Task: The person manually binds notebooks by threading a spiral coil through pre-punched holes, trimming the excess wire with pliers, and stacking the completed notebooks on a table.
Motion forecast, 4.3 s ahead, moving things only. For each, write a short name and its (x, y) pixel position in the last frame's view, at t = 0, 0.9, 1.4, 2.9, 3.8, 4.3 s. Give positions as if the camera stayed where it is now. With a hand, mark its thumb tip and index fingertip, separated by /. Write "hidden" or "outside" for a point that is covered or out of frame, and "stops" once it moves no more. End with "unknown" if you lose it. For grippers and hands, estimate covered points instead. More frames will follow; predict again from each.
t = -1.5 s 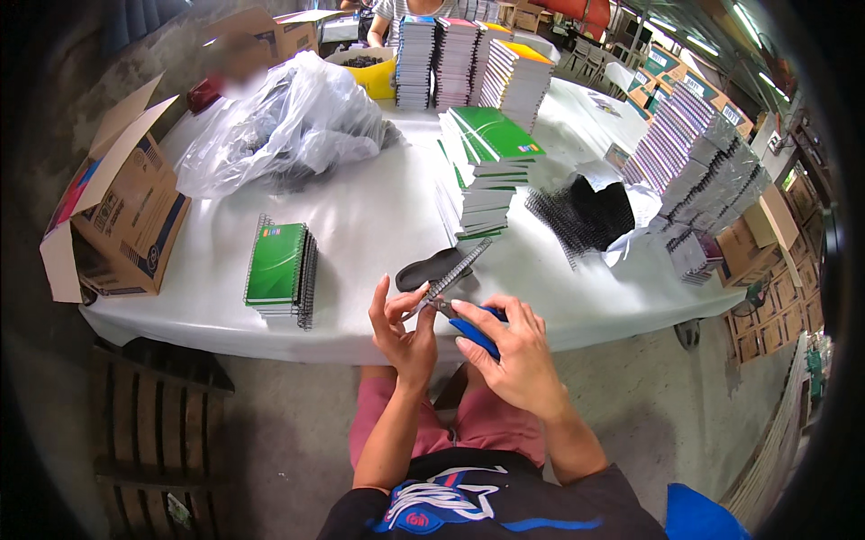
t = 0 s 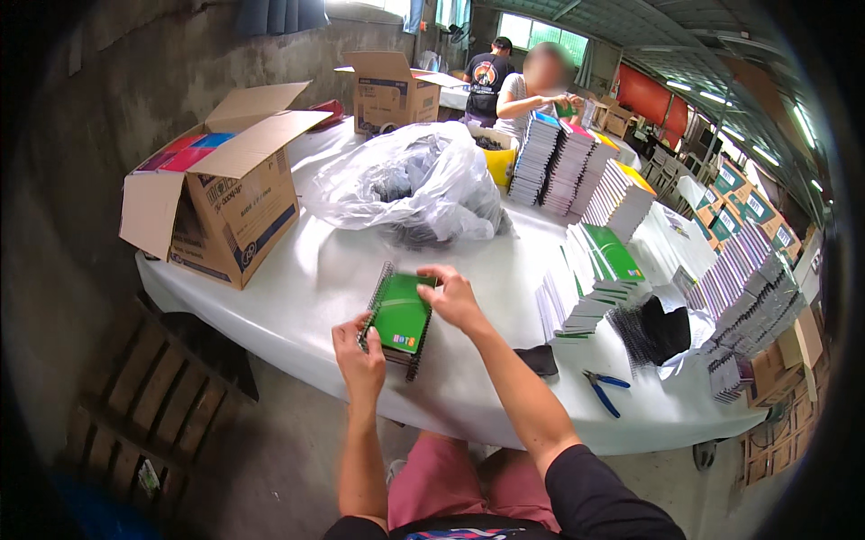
green unbound notebook: (611, 252) (611, 252) (611, 252) (493, 355) (524, 356) (515, 386)
left hand: (368, 328)/(359, 312) (350, 328)/(366, 311) (344, 339)/(323, 333) (527, 371)/(503, 340) (559, 375)/(542, 358) (550, 398)/(532, 382)
right hand: (419, 285)/(420, 269) (404, 280)/(412, 277) (616, 249)/(632, 249) (626, 327)/(629, 323) (618, 331)/(613, 319) (625, 319)/(623, 327)

